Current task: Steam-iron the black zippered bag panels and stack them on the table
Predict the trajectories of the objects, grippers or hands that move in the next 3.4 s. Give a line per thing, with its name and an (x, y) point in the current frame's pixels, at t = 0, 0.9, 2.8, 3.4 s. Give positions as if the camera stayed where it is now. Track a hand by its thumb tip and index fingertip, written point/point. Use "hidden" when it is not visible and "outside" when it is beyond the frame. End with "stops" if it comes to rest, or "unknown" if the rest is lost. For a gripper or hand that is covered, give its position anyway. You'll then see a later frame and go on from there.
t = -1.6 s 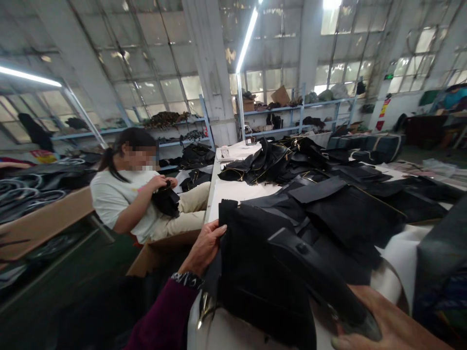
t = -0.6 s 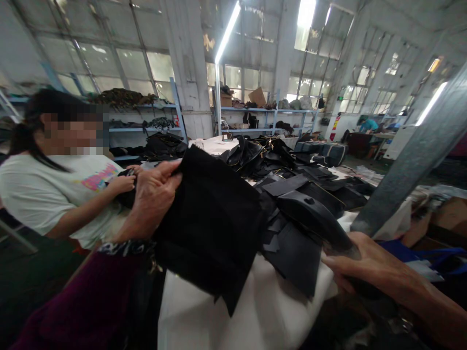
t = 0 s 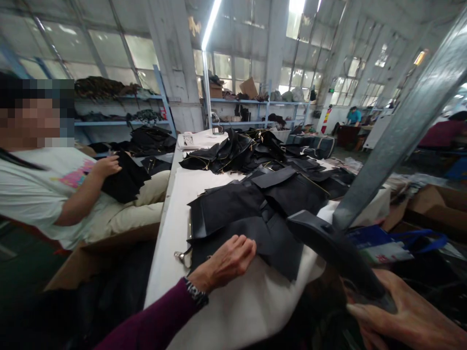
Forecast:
black handheld steamer with hose: (339, 253) (288, 275) (250, 230) (239, 251)
black zippered bag panel: (244, 222) (230, 227) (226, 221) (226, 223)
left hand: (246, 251)/(257, 245) (240, 277)/(249, 261) (198, 236)/(196, 249) (203, 260)/(205, 254)
right hand: (344, 308)/(362, 322) (293, 311)/(300, 315) (255, 258)/(263, 258) (247, 277)/(255, 269)

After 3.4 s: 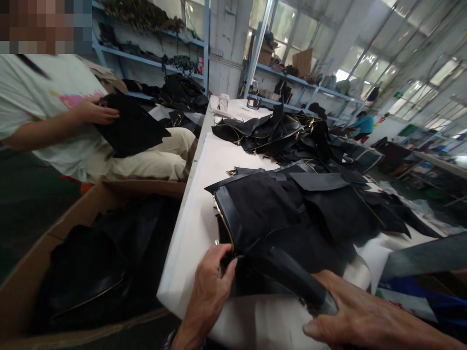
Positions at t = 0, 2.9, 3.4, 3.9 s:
black handheld steamer with hose: (290, 275) (315, 246) (298, 261) (276, 280)
black zippered bag panel: (266, 224) (224, 233) (223, 235) (229, 229)
left hand: (233, 259)/(235, 250) (258, 253)/(263, 250) (206, 272)/(192, 262) (175, 260)/(185, 255)
right hand: (312, 329)/(312, 311) (316, 281)/(334, 301) unknown

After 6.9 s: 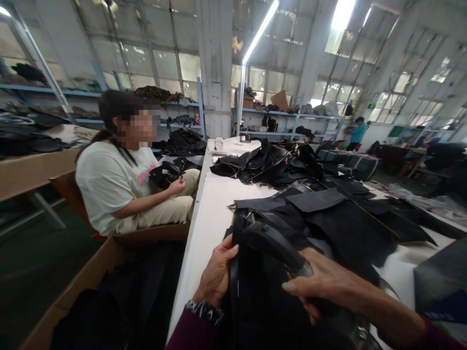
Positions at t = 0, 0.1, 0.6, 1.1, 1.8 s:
black handheld steamer with hose: (276, 248) (273, 247) (332, 249) (324, 294) (310, 262)
black zippered bag panel: (269, 297) (268, 295) (285, 305) (277, 312) (275, 306)
left hand: (243, 247)/(245, 230) (243, 248)/(247, 231) (256, 263)/(263, 253) (273, 297)/(272, 284) (272, 300)/(276, 297)
right hand: (287, 287)/(299, 298) (282, 285)/(296, 297) (341, 294)/(364, 316) (329, 341)/outside (301, 278)/(314, 288)

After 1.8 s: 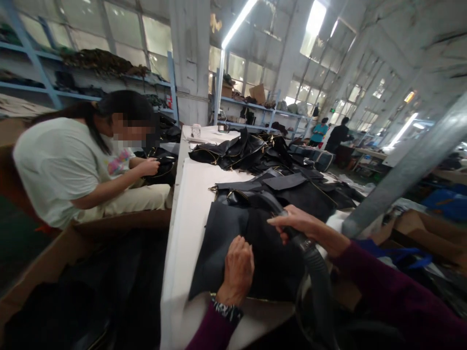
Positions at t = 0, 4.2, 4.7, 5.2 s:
black handheld steamer with hose: (277, 212) hidden hidden (296, 245)
black zippered bag panel: (252, 253) hidden hidden (217, 258)

